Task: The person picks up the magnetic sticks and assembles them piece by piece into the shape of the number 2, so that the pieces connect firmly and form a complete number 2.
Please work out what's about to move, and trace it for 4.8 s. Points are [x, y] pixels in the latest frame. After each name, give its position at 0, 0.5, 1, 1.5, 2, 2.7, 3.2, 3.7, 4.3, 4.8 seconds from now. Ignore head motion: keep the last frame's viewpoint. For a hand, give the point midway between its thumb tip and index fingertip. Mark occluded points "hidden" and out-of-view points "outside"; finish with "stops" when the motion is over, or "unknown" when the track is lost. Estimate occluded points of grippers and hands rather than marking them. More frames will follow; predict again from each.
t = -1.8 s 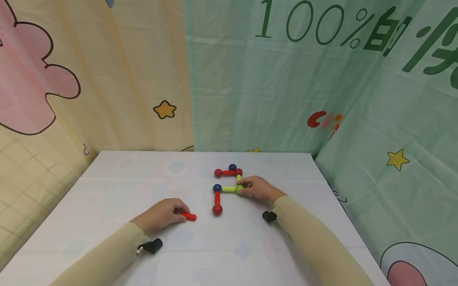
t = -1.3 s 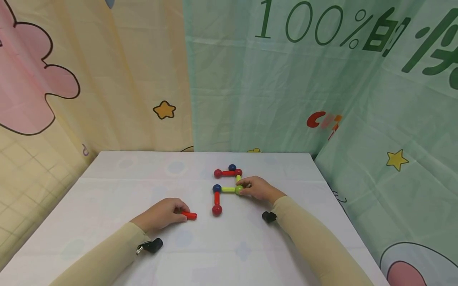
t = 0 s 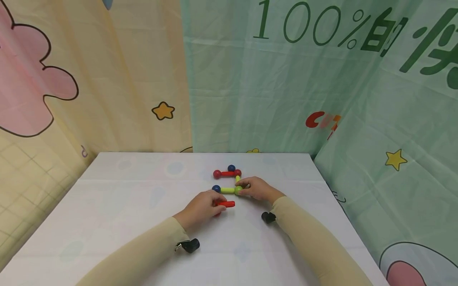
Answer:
right hand: [234, 191] [234, 191] [234, 191] [235, 191] [235, 191] [235, 191] [235, 191] [235, 191] [236, 169] [230, 166]

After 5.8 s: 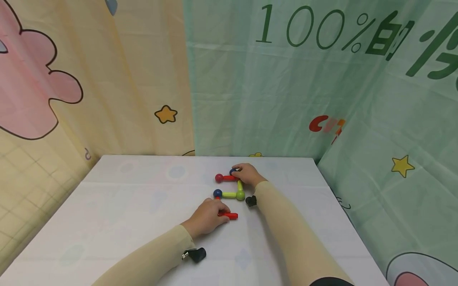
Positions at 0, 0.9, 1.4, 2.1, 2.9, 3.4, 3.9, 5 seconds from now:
red magnetic stick: [230, 215] [230, 215] [229, 213] [229, 210] [231, 206] stops
blue magnetic ball: [233, 172] [240, 167] [253, 180] [259, 197] [248, 204] [244, 205] stops
left hand: [228, 219] [228, 219] [228, 216] [228, 213] [229, 209] stops
right hand: [230, 172] [238, 167] [250, 179] [257, 198] [246, 205] [242, 205] stops

